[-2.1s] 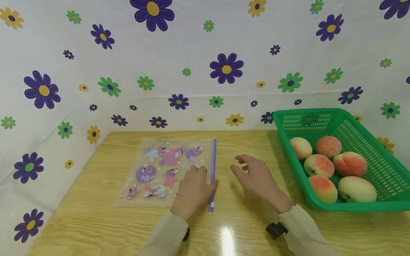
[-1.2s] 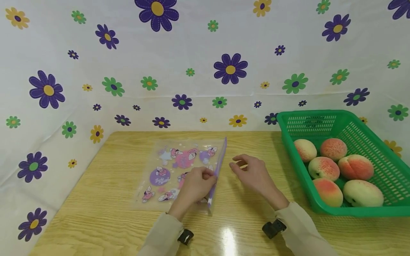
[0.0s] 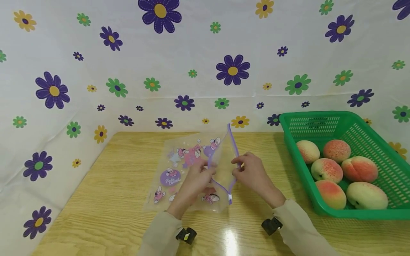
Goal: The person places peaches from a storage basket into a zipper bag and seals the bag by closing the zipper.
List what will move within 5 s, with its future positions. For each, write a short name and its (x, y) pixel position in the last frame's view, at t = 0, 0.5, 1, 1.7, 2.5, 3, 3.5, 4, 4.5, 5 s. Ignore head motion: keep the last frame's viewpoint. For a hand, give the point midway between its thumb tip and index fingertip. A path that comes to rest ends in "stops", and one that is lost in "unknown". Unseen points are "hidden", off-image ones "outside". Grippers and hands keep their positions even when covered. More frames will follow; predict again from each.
clear cartoon-print zipper bag with purple zip: (194, 173) (195, 171) (200, 173) (204, 171) (192, 173) stops
left hand: (209, 165) (200, 157) (198, 155) (193, 149) (199, 152) stops
right hand: (226, 165) (229, 165) (232, 165) (233, 164) (231, 156) (241, 145) (256, 137) (278, 134) (308, 142) (324, 155)

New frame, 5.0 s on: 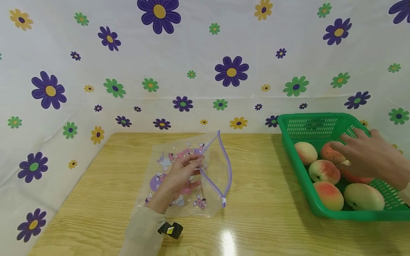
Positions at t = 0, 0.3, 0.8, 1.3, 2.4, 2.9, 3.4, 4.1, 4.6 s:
large red and cream peach: (356, 174) (356, 174) (352, 171) (352, 170) hidden (340, 151) (330, 145) (315, 140) (296, 142)
right hand: (321, 156) (329, 162) (333, 165) (332, 160) (330, 157) (323, 150) (312, 148) (303, 144) (284, 144)

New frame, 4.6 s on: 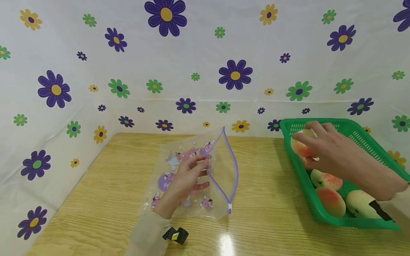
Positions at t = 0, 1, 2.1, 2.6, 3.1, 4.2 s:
clear cartoon-print zipper bag with purple zip: (195, 176) (198, 177) (205, 176) (208, 177) stops
large red and cream peach: (306, 144) (266, 150) (233, 167) (239, 169) (236, 171) (203, 182)
left hand: (203, 157) (205, 156) (208, 154) (200, 147) (199, 147) (199, 142)
right hand: (287, 148) (251, 153) (222, 169) (228, 171) (228, 169) (227, 164)

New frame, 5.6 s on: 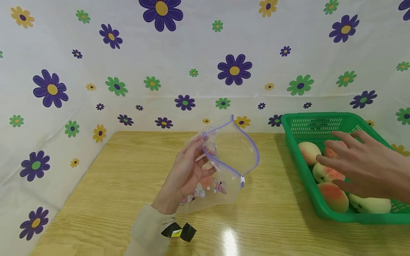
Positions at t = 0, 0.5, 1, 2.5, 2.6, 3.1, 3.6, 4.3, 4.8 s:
yellow-orange peach with red blush: (334, 197) (334, 197) (332, 191) (338, 183) (339, 182) (342, 174) (343, 161) (331, 151) (317, 152)
left hand: (198, 138) (198, 138) (198, 138) (197, 138) (197, 138) (197, 139) (200, 141) (201, 142) (207, 145)
right hand: (314, 172) (318, 191) (319, 185) (320, 184) (322, 183) (325, 171) (327, 162) (306, 160) (302, 155)

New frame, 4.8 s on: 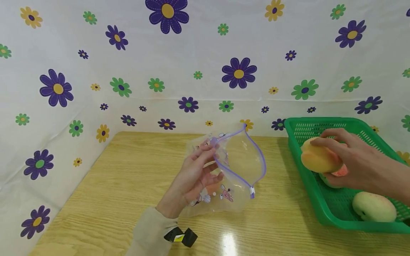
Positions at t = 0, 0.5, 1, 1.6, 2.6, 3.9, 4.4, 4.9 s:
large red and cream peach: (205, 188) (206, 190) (204, 192) hidden hidden hidden (198, 195) (203, 194)
yellow-orange peach with red blush: (321, 157) (305, 159) (280, 166) (263, 169) (253, 171) (215, 190) (209, 193) (218, 193)
left hand: (210, 147) (213, 150) (215, 154) (221, 158) (213, 153) (210, 148) (204, 137) (215, 146)
right hand: (306, 159) (290, 160) (265, 167) (249, 170) (239, 170) (234, 171) (233, 159) (247, 163)

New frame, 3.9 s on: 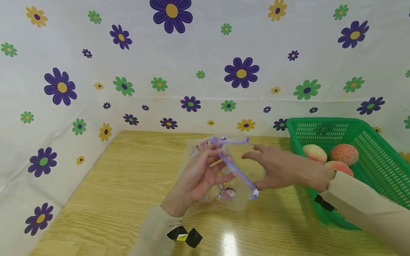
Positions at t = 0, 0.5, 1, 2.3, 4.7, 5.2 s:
clear cartoon-print zipper bag with purple zip: (220, 176) (221, 172) (229, 177) stops
left hand: (213, 147) (208, 135) (218, 145) stops
right hand: (237, 170) (236, 158) (250, 162) (308, 164) (355, 202) unknown

